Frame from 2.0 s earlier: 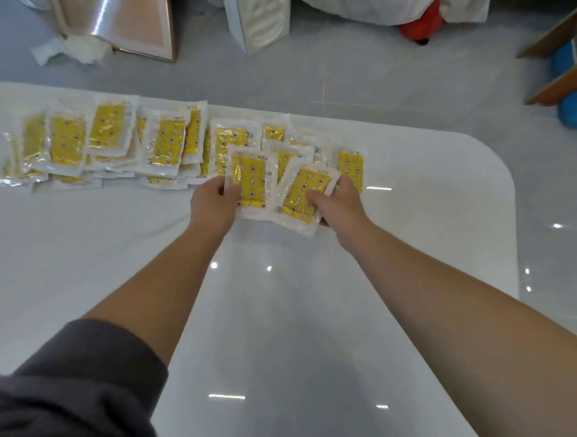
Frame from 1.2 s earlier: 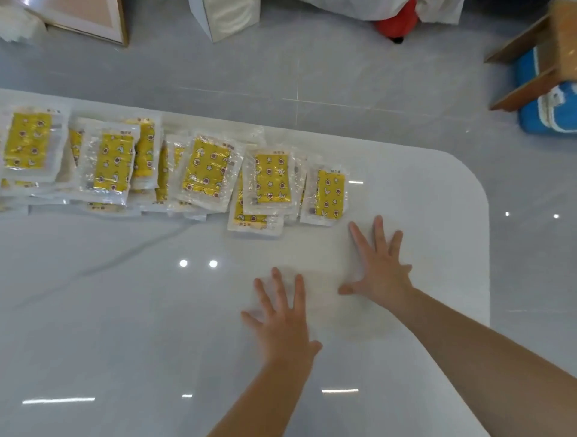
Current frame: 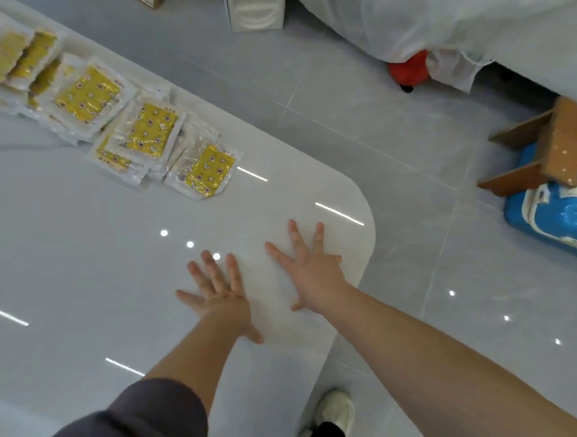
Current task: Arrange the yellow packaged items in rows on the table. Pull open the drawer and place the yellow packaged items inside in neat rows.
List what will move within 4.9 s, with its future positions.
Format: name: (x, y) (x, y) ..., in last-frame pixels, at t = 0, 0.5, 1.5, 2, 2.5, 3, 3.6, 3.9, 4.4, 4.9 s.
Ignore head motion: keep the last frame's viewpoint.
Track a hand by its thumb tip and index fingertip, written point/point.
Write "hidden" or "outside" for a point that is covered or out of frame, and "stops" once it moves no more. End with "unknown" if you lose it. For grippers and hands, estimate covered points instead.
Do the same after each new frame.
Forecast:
white drawer with wood-grain bottom: hidden hidden (140, 107) (140, 107) (140, 107) (145, 104) (159, 77) (158, 73) (169, 56) (152, 30)
left hand: (268, 333)/(216, 255) (268, 329)/(221, 256) (269, 170)/(239, 124) (193, 88)/(135, 37) (170, 91)/(112, 46) (171, 95)/(114, 47) (176, 94)/(118, 37) (178, 96)/(125, 49) (178, 97)/(125, 49) (185, 77)/(155, 54)
right hand: (294, 305)/(269, 240) (342, 240)/(290, 189) (313, 96)/(291, 100) (222, 54)/(210, 63) (172, 85)/(170, 92) (155, 97)/(148, 102) (137, 26)/(160, 55) (159, 54)/(152, 54) (184, 26)/(175, 30) (182, 4)/outside

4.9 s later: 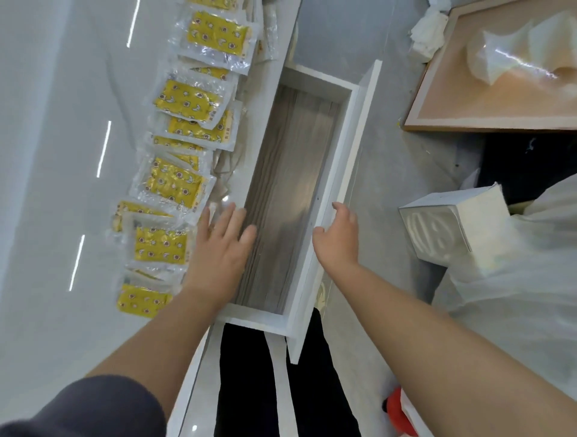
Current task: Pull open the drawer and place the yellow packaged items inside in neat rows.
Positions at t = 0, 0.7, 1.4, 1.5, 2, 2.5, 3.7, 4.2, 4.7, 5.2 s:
yellow packet in clear wrapper: (161, 245) (161, 245) (161, 245) (161, 245) (169, 238) (185, 288) (272, 286) (270, 275) (279, 260) (278, 257)
bunch of yellow packets: (144, 300) (154, 305) (134, 328) (146, 315) (194, 286) (249, 275) (277, 248) (278, 241) (288, 206) (283, 198)
left hand: (226, 263)/(245, 227) (151, 295)/(127, 298) (129, 321)/(131, 295) (144, 307)/(138, 284) (151, 235)/(109, 228) (163, 282)/(161, 279) (257, 272)/(251, 271) (255, 257)/(253, 264) (267, 214)/(268, 216) (275, 251)/(274, 231)
right hand: (324, 227)/(336, 202) (181, 295)/(186, 279) (124, 339)/(155, 276) (131, 332)/(150, 296) (193, 286)/(195, 275) (245, 274)/(249, 263) (283, 239)/(280, 230) (284, 228)/(290, 230) (303, 190)/(295, 181) (304, 212)/(270, 202)

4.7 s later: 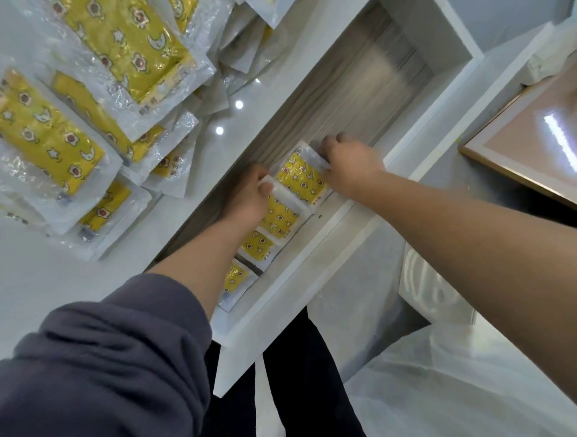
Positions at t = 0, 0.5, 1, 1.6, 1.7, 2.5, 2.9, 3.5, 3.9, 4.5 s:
yellow packet in clear wrapper: (257, 245) (261, 247) (238, 237) stops
bunch of yellow packets: (301, 178) (299, 165) (305, 171) stops
bunch of yellow packets: (45, 133) (45, 133) (45, 133) (53, 134) (25, 139) (177, 241) (202, 240) (266, 250) (357, 182) (334, 137)
yellow packet in clear wrapper: hidden hidden hidden hidden hidden (44, 179) outside (95, 41) (229, 214) (292, 180)
left hand: (269, 177)/(269, 181) (257, 230)/(267, 203) (190, 252)/(203, 249) (32, 162)/(19, 184) (9, 170)/outside (73, 188)/(18, 178) outside (119, 57)/(72, 71) (234, 222)/(211, 221) (293, 185)/(287, 179)
right hand: (331, 167)/(325, 149) (318, 197)/(280, 162) (271, 222)/(262, 219) (131, 239)/(121, 235) (127, 236)/(119, 231) (166, 245)/(175, 229) (192, 246)/(196, 227) (257, 258)/(260, 237) (354, 182)/(350, 178) (341, 140)/(340, 98)

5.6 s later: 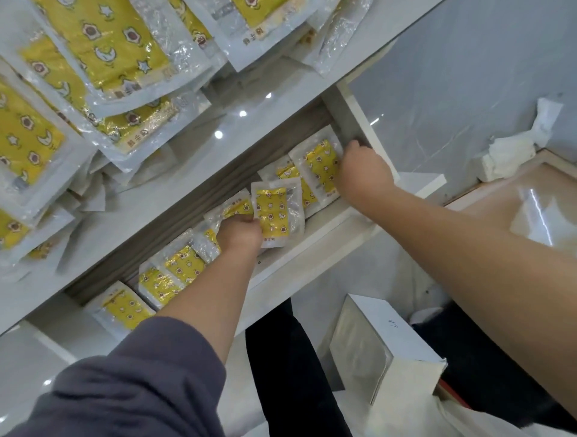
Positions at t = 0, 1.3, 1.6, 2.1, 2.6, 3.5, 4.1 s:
bunch of yellow packets: (322, 166) (333, 162) stops
yellow packet in clear wrapper: (273, 213) (274, 197) stops
bunch of yellow packets: (11, 230) (11, 230) (11, 230) (11, 230) outside (45, 302) (109, 289)
left hand: (251, 216)/(253, 215) (196, 276)/(173, 259) (189, 283)/(171, 263) (159, 290)/(160, 296) outside outside outside
right hand: (353, 170)/(354, 152) (302, 219)/(257, 182) (300, 217)/(256, 181) (248, 254)/(234, 219) (42, 245)/(62, 249) (35, 298)/(47, 283) (72, 289)/(96, 261)

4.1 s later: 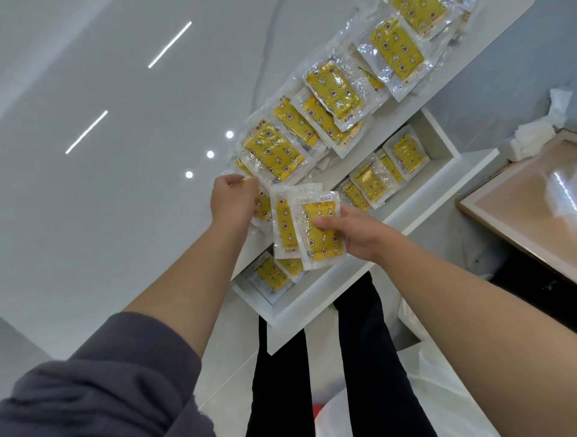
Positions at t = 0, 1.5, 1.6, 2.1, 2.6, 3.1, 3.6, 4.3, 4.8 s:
yellow packet in clear wrapper: (273, 151) (273, 151) (273, 151) (273, 151) (273, 151) (273, 151) (273, 151) (251, 200) (246, 212)
bunch of yellow packets: (317, 229) (350, 238) (347, 235) (325, 236) (326, 229) (337, 213) (339, 212) stops
yellow packet in clear wrapper: (259, 200) (288, 272) (290, 267) (272, 274) (280, 275) (281, 278) (275, 277) stops
left hand: (253, 176)/(240, 176) (272, 287)/(266, 288) (278, 280)/(273, 282) (265, 289)/(259, 287) (282, 261)/(261, 252) (285, 250)/(264, 239) (267, 228)/(258, 220) (240, 189)/(208, 208) (243, 199)/(228, 196)
right hand: (312, 224)/(307, 215) (338, 234)/(344, 231) (335, 229)/(347, 221) (315, 236)/(325, 220) (323, 228)/(328, 228) (343, 211)/(345, 193) (326, 212)/(319, 210) (270, 223)/(274, 229) (277, 206)/(285, 203)

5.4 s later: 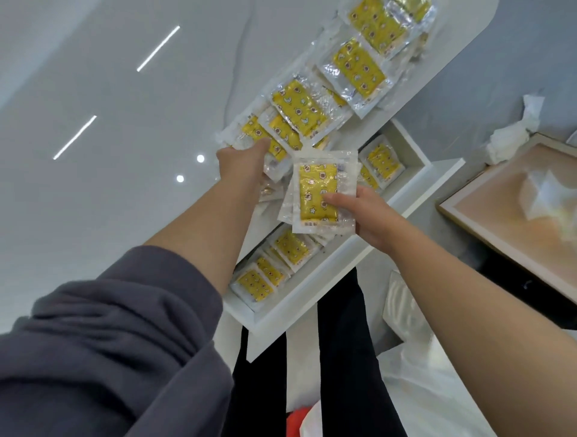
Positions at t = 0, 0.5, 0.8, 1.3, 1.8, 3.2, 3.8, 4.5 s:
yellow packet in clear wrapper: (318, 192) (368, 182) (382, 197) (368, 182) (374, 175) (358, 177) stops
bunch of yellow packets: (275, 135) (275, 142) (288, 214) (321, 218) (311, 225) (302, 233) (302, 233) hidden
bunch of yellow packets: hidden hidden (242, 158) (242, 158) (242, 158) (249, 153) (227, 199) (289, 221)
left hand: (269, 134)/(249, 146) (267, 143)/(253, 147) (283, 222)/(274, 218) (316, 216)/(297, 218) (306, 222)/(308, 233) (250, 163)/(243, 177) (217, 215)/(210, 209) (269, 235)/(263, 224)
right hand: (322, 197)/(318, 189) (372, 185)/(363, 179) (384, 198)/(374, 193) (371, 178)/(372, 164) (383, 162)/(376, 168) (313, 225)/(305, 217) (268, 209)/(270, 207) (298, 214)/(294, 204)

